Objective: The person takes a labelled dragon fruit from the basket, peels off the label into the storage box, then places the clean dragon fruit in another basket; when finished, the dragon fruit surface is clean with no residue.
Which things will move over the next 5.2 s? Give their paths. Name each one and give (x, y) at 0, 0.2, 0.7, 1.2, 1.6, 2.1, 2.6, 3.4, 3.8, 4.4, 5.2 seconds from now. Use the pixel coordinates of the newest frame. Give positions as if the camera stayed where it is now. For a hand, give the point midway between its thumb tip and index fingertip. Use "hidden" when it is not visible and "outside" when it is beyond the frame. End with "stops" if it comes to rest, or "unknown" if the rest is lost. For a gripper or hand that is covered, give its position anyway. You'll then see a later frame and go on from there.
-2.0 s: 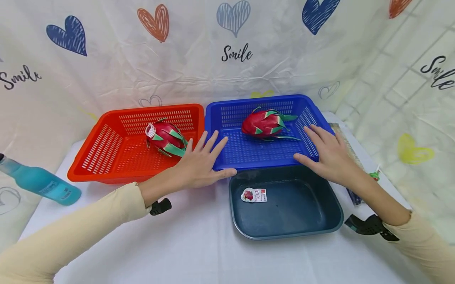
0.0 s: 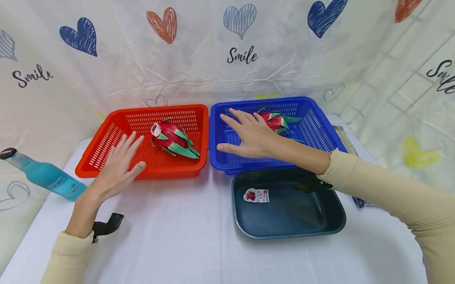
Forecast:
red dragon fruit with green tips: (172, 138) (172, 138) (172, 138) (172, 138) (172, 138) (172, 138) (172, 138) (172, 138) (167, 141) (167, 140) (157, 133)
white printed fruit label: (156, 129) (156, 129) (156, 129) (156, 129) (156, 129) (156, 129) (156, 129) (156, 129) (156, 130) (156, 130) (147, 125)
left hand: (151, 149) (139, 146) (104, 140) (97, 148) (95, 153) stops
right hand: (225, 131) (215, 123) (186, 105) (158, 90) (158, 103) (154, 112) (157, 121) (158, 125) (157, 130) (160, 134) (150, 128)

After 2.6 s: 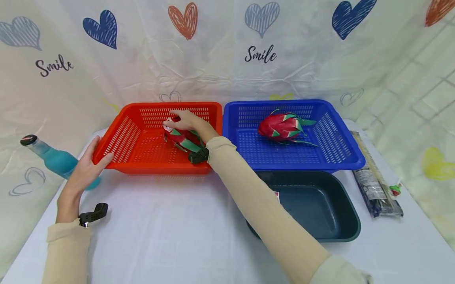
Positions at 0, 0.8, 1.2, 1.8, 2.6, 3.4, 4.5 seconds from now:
red dragon fruit with green tips: (181, 136) (181, 136) (181, 138) (181, 136) (172, 129) (158, 111) (184, 200)
white printed fruit label: (168, 125) (168, 125) (170, 126) (170, 126) (161, 120) (149, 96) (175, 187)
right hand: (172, 117) (172, 121) (171, 126) (174, 130) (165, 124) (154, 101) (182, 193)

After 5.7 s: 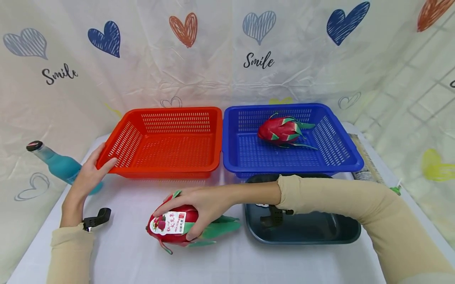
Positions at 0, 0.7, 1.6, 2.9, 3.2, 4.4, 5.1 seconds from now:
red dragon fruit with green tips: (183, 221) (191, 218) (191, 217) (192, 214) (194, 214) (196, 217) (195, 217)
white printed fruit label: (168, 223) (175, 216) (175, 218) (176, 215) (179, 214) stops
left hand: (114, 150) (113, 151) (110, 142) (187, 213) (192, 211) (195, 218) (194, 217)
right hand: (178, 227) (183, 221) (185, 208) (198, 214) (205, 211) (190, 217) (190, 213)

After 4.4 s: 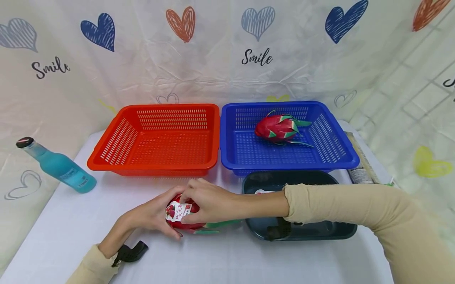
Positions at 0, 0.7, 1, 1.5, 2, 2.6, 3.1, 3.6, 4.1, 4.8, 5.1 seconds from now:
white printed fruit label: (178, 211) (178, 211) (178, 211) (178, 212) (177, 213) (177, 214) (176, 216) (174, 217) (174, 211) (179, 208) (184, 200)
right hand: (188, 215) (188, 211) (187, 211) (186, 210) (185, 208) (185, 208) (184, 209) (184, 210) (185, 205) (189, 200) (194, 194)

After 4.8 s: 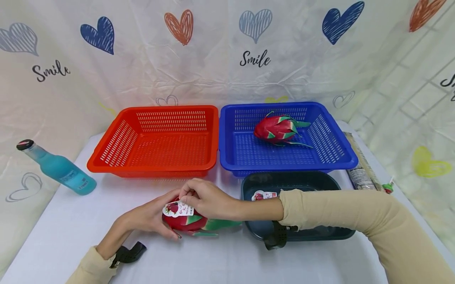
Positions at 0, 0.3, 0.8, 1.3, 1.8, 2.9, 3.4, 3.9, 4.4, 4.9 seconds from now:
white printed fruit label: (178, 209) (183, 201) (194, 200) (230, 196) (243, 197) (262, 198) (274, 197) (283, 197) (291, 196) (295, 199)
right hand: (187, 201) (193, 195) (204, 194) (239, 192) (252, 193) (269, 195) (281, 194) (290, 195) (297, 195) (301, 198)

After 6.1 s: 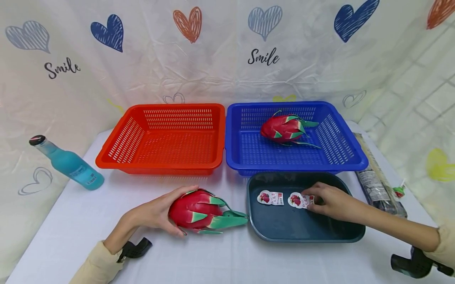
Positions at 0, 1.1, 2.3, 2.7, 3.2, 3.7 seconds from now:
right hand: (311, 204) (322, 184) (359, 140) (358, 139) (354, 143) (352, 144)

